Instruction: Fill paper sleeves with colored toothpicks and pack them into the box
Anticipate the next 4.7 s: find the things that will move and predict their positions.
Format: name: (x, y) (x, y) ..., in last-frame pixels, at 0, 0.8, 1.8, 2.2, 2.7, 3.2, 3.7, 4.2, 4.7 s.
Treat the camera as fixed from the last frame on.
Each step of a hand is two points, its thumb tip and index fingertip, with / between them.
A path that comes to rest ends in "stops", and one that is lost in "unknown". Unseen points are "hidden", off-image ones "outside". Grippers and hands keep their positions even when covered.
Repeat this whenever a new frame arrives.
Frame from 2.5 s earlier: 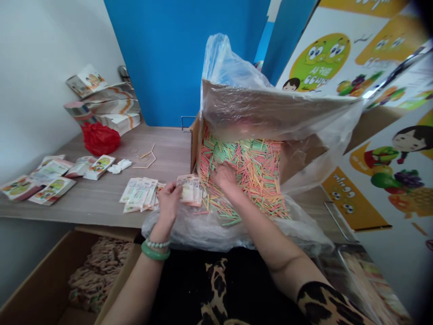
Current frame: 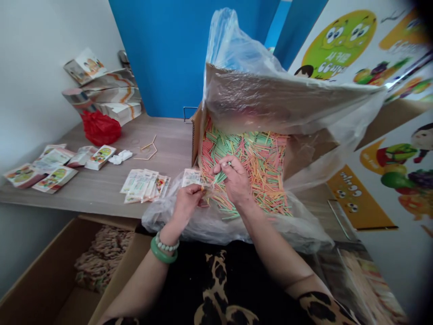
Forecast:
printed paper sleeve: (204, 196) (202, 188) (137, 181) (136, 181) (142, 181) stops
printed paper sleeve: (191, 178) (191, 178) (191, 178) (190, 183) (200, 185) (213, 175) (209, 179) (205, 184) (199, 204)
bunch of colored toothpicks: (219, 177) (204, 182) hidden hidden hidden hidden hidden hidden hidden
bunch of colored toothpicks: hidden hidden hidden hidden hidden hidden hidden (231, 187) (222, 194)
left hand: (207, 190)/(205, 195) (210, 189)/(208, 193) (152, 175)/(153, 175) (152, 173)/(139, 164) (194, 178)/(193, 181) (202, 175)/(198, 179) (206, 175)/(209, 175) (212, 187)/(209, 183) (202, 195)/(198, 191)
right hand: (223, 163)/(221, 164) (205, 180)/(201, 184) (205, 183)/(204, 186) (196, 185)/(200, 184) (209, 182)/(205, 187) (232, 165)/(231, 162) (233, 165)/(229, 163) (227, 182)/(228, 183) (223, 190)/(220, 194)

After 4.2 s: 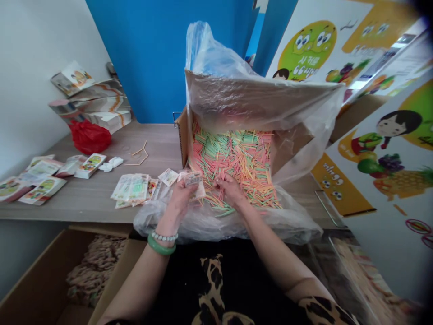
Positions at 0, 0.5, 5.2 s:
printed paper sleeve: (195, 183) (190, 203) hidden
bunch of colored toothpicks: (221, 185) (213, 193) hidden
left hand: (201, 185)/(199, 183) (191, 194)/(188, 191) unknown
right hand: (217, 180)/(217, 181) (214, 188)/(212, 193) unknown

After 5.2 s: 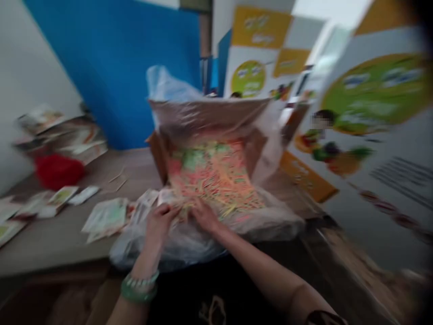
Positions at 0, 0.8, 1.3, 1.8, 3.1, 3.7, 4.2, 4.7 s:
printed paper sleeve: hidden (180, 225) (184, 227) (181, 215) hidden (105, 220) stops
printed paper sleeve: (150, 197) (150, 197) (150, 197) (150, 197) (139, 202) hidden hidden hidden
printed paper sleeve: hidden (159, 205) (159, 205) (159, 205) hidden (147, 211) (163, 214) (167, 209)

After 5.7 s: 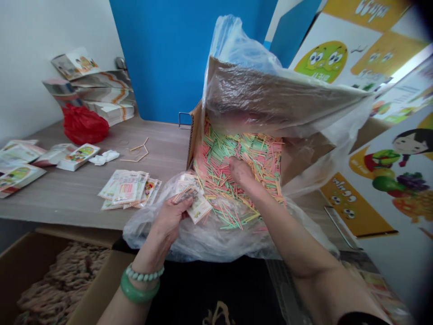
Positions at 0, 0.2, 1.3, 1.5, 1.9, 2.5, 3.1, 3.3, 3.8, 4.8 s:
printed paper sleeve: (197, 205) (199, 204) (205, 214) (214, 204) (211, 211) (210, 209) stops
bunch of colored toothpicks: hidden (228, 166) (227, 193) (226, 192) (223, 197) (221, 195) (218, 203) (214, 200) (212, 200) hidden
left hand: (197, 198)/(194, 193) (197, 197)/(195, 194) (210, 205)/(200, 215) (219, 209)/(205, 218) (218, 209)/(208, 215) unknown

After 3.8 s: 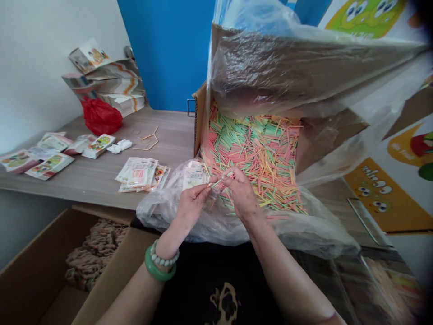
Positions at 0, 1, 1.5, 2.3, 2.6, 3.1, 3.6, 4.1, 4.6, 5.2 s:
printed paper sleeve: (212, 195) (212, 193) (211, 173) (150, 169) (134, 168) (138, 168) stops
printed paper sleeve: (195, 176) (195, 176) (195, 176) (195, 176) (189, 181) (197, 175) (203, 179) (201, 177) (193, 189) (183, 182)
left hand: (213, 189)/(216, 194) (211, 187)/(216, 192) (211, 170)/(214, 173) unknown
right hand: (221, 177)/(222, 178) (215, 181)/(216, 182) (217, 178)/(215, 168) (218, 178)/(215, 182) (196, 181)/(204, 179) (205, 183)/(205, 180) (239, 164)/(235, 161) (243, 155)/(239, 151) (236, 163)/(234, 164) (237, 167)/(239, 165)

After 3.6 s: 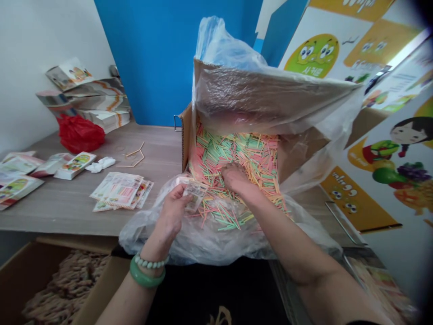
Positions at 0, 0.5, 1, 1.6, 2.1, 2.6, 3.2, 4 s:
printed paper sleeve: (192, 198) (190, 195) (183, 208) (174, 202) (182, 202) (188, 208) (194, 215) (196, 219)
bunch of colored toothpicks: hidden hidden (225, 171) (226, 178) (216, 197) (211, 200) (205, 203) (206, 204)
left hand: (198, 196)/(194, 191) (199, 196)/(195, 192) (186, 200)/(182, 197) (182, 203)/(179, 198) (183, 200)/(183, 200) (213, 208)/(219, 206) (196, 206)/(188, 205) (194, 212)/(192, 219)
right hand: (228, 177)/(223, 174) (231, 168)/(226, 165) (224, 177)/(223, 178) (226, 180)/(227, 178) (217, 189)/(214, 189) unknown

